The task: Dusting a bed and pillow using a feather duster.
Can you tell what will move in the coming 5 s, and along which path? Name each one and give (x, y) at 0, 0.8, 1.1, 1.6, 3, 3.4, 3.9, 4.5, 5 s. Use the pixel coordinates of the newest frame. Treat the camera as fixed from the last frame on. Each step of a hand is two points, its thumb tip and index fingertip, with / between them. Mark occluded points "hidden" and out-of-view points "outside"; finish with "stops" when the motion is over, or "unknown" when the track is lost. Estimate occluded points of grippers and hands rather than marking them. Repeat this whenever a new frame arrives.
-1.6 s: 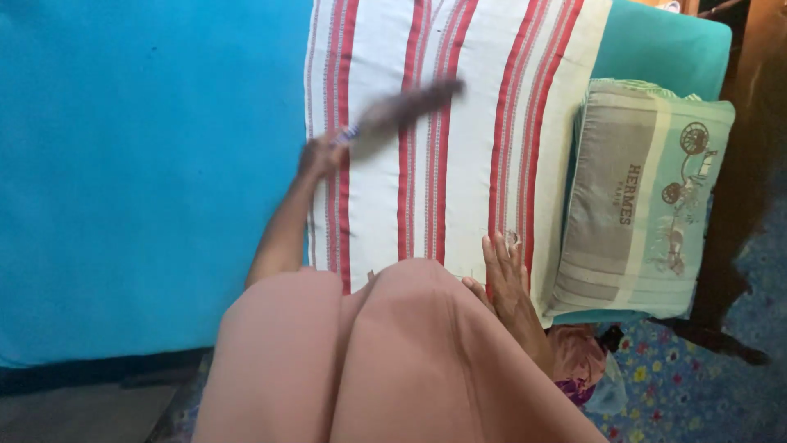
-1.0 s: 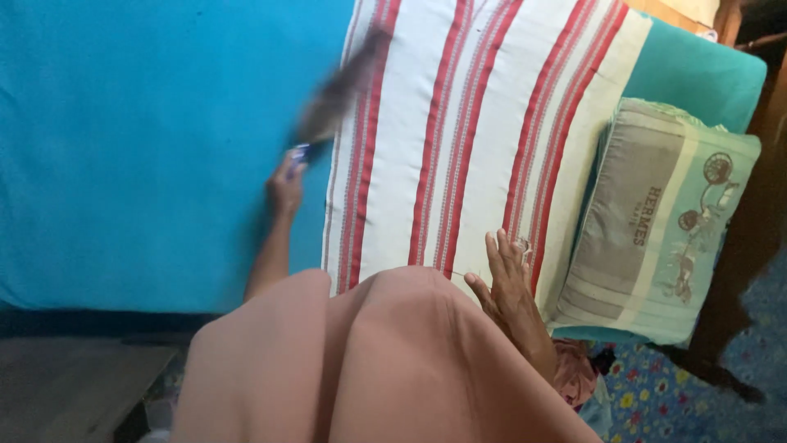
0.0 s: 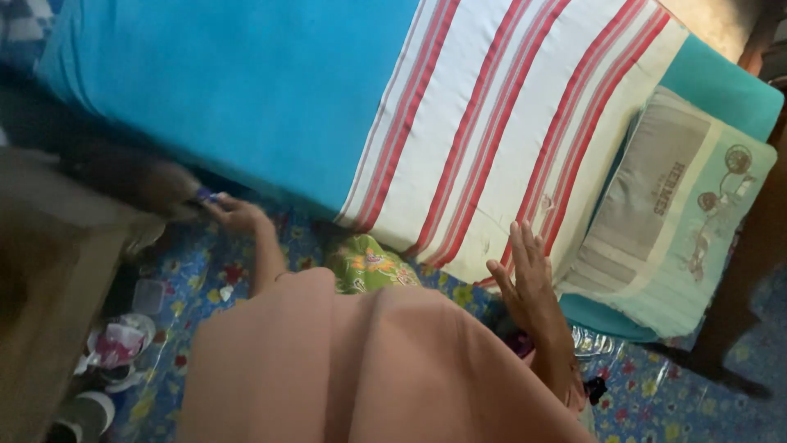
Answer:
brown feather duster with blue handle: (145, 182) (264, 103) (403, 183) (428, 144) (422, 197) (425, 132) (475, 234) (502, 190) (530, 111)
left hand: (219, 194)/(204, 196) (284, 180)/(269, 169) (351, 205)/(349, 192) (380, 178)/(378, 172) (357, 220)/(367, 210) (381, 179)/(384, 164) (422, 214)/(433, 209) (456, 166)/(467, 161) (475, 110)/(482, 99)
right hand: (490, 266)/(515, 228) (479, 267)/(504, 228) (483, 269)/(508, 231) (492, 258)/(528, 225) (486, 296)/(521, 278) (496, 309)/(531, 291) (522, 293)/(555, 280) (538, 233)/(564, 225) (530, 211)/(553, 203)

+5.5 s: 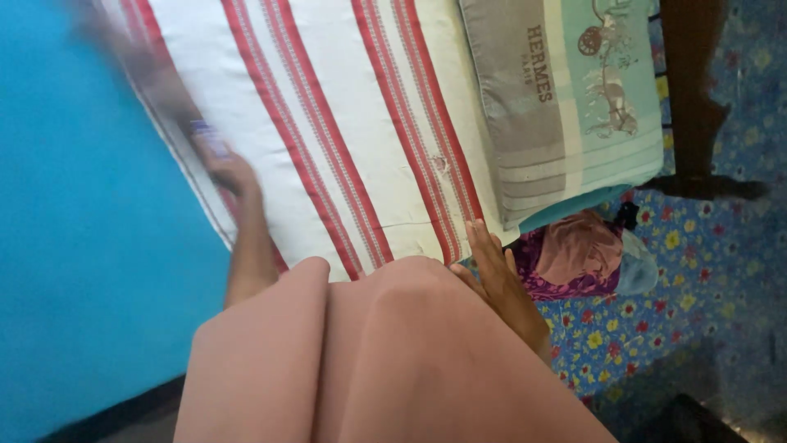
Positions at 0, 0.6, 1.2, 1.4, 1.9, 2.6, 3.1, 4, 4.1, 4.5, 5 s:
brown feather duster with blue handle: (154, 81) (111, 240) (203, 279) (172, 314) (183, 334) (215, 200) (357, 158) (91, 360) (101, 365) (242, 250) (239, 292)
left hand: (222, 138)/(200, 138) (198, 240)/(177, 246) (250, 319)/(231, 319) (252, 321)/(232, 324) (249, 356)/(231, 359) (242, 258)/(225, 257) (320, 206)/(316, 190) (182, 326)/(168, 335) (193, 324)/(180, 332) (274, 302)/(259, 296) (294, 331)/(274, 328)
right hand: (453, 265)/(471, 218) (460, 319)/(474, 266) (476, 364)/(489, 317) (464, 365)/(474, 321) (453, 370)/(456, 322) (447, 351)/(452, 299) (446, 319)/(453, 265) (442, 335)/(446, 282) (440, 343)/(444, 289) (439, 355)/(439, 305) (437, 387)/(433, 341)

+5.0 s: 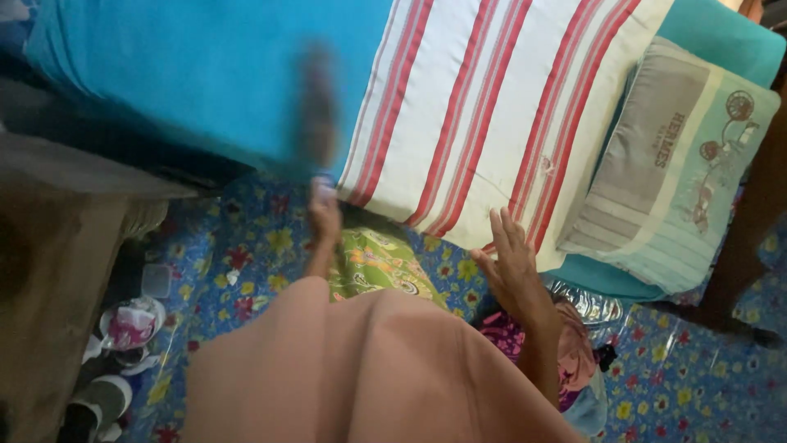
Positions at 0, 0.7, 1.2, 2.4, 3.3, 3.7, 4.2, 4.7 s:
brown feather duster with blue handle: (318, 121) (248, 75) (437, 169) (462, 221) (433, 168) (439, 205) (479, 101) (437, 40)
left hand: (330, 190)/(316, 175) (268, 155)/(254, 138) (369, 182)/(377, 175) (425, 186)/(437, 189) (365, 185)/(372, 169) (381, 232)/(388, 221) (439, 148)/(440, 134) (393, 97)/(389, 78)
right hand: (473, 253)/(495, 212) (476, 264)/(504, 226) (492, 238)/(527, 207) (517, 182)/(549, 177) (537, 278)/(574, 260) (537, 299)/(574, 279) (551, 305)/(586, 289) (555, 243)/(590, 225)

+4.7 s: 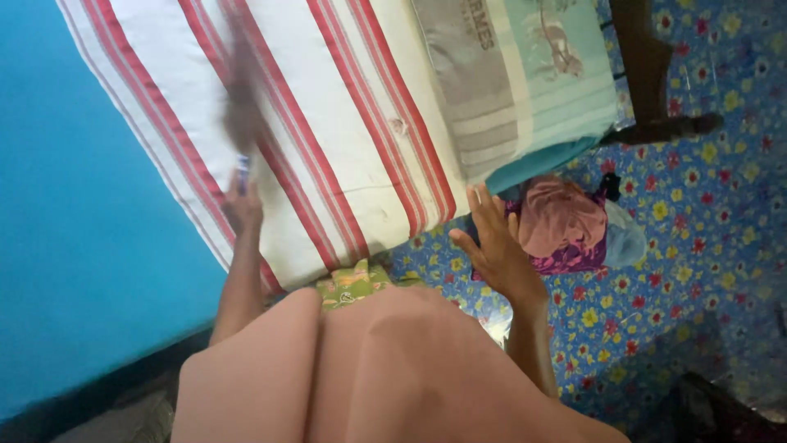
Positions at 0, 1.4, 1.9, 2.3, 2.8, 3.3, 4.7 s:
brown feather duster with blue handle: (242, 101) (209, 58) (405, 224) (274, 176) (274, 232) (388, 220) (368, 92)
left hand: (253, 178)/(237, 165) (228, 137)/(211, 126) (346, 247)/(354, 229) (297, 241)/(292, 247) (296, 289)/(286, 283) (351, 270)/(341, 259) (314, 130)/(316, 117)
right hand: (453, 234)/(473, 188) (446, 198)/(468, 157) (453, 237)/(473, 191) (459, 274)/(471, 227) (449, 284)/(453, 235) (435, 276)/(435, 226) (396, 184)/(410, 140)

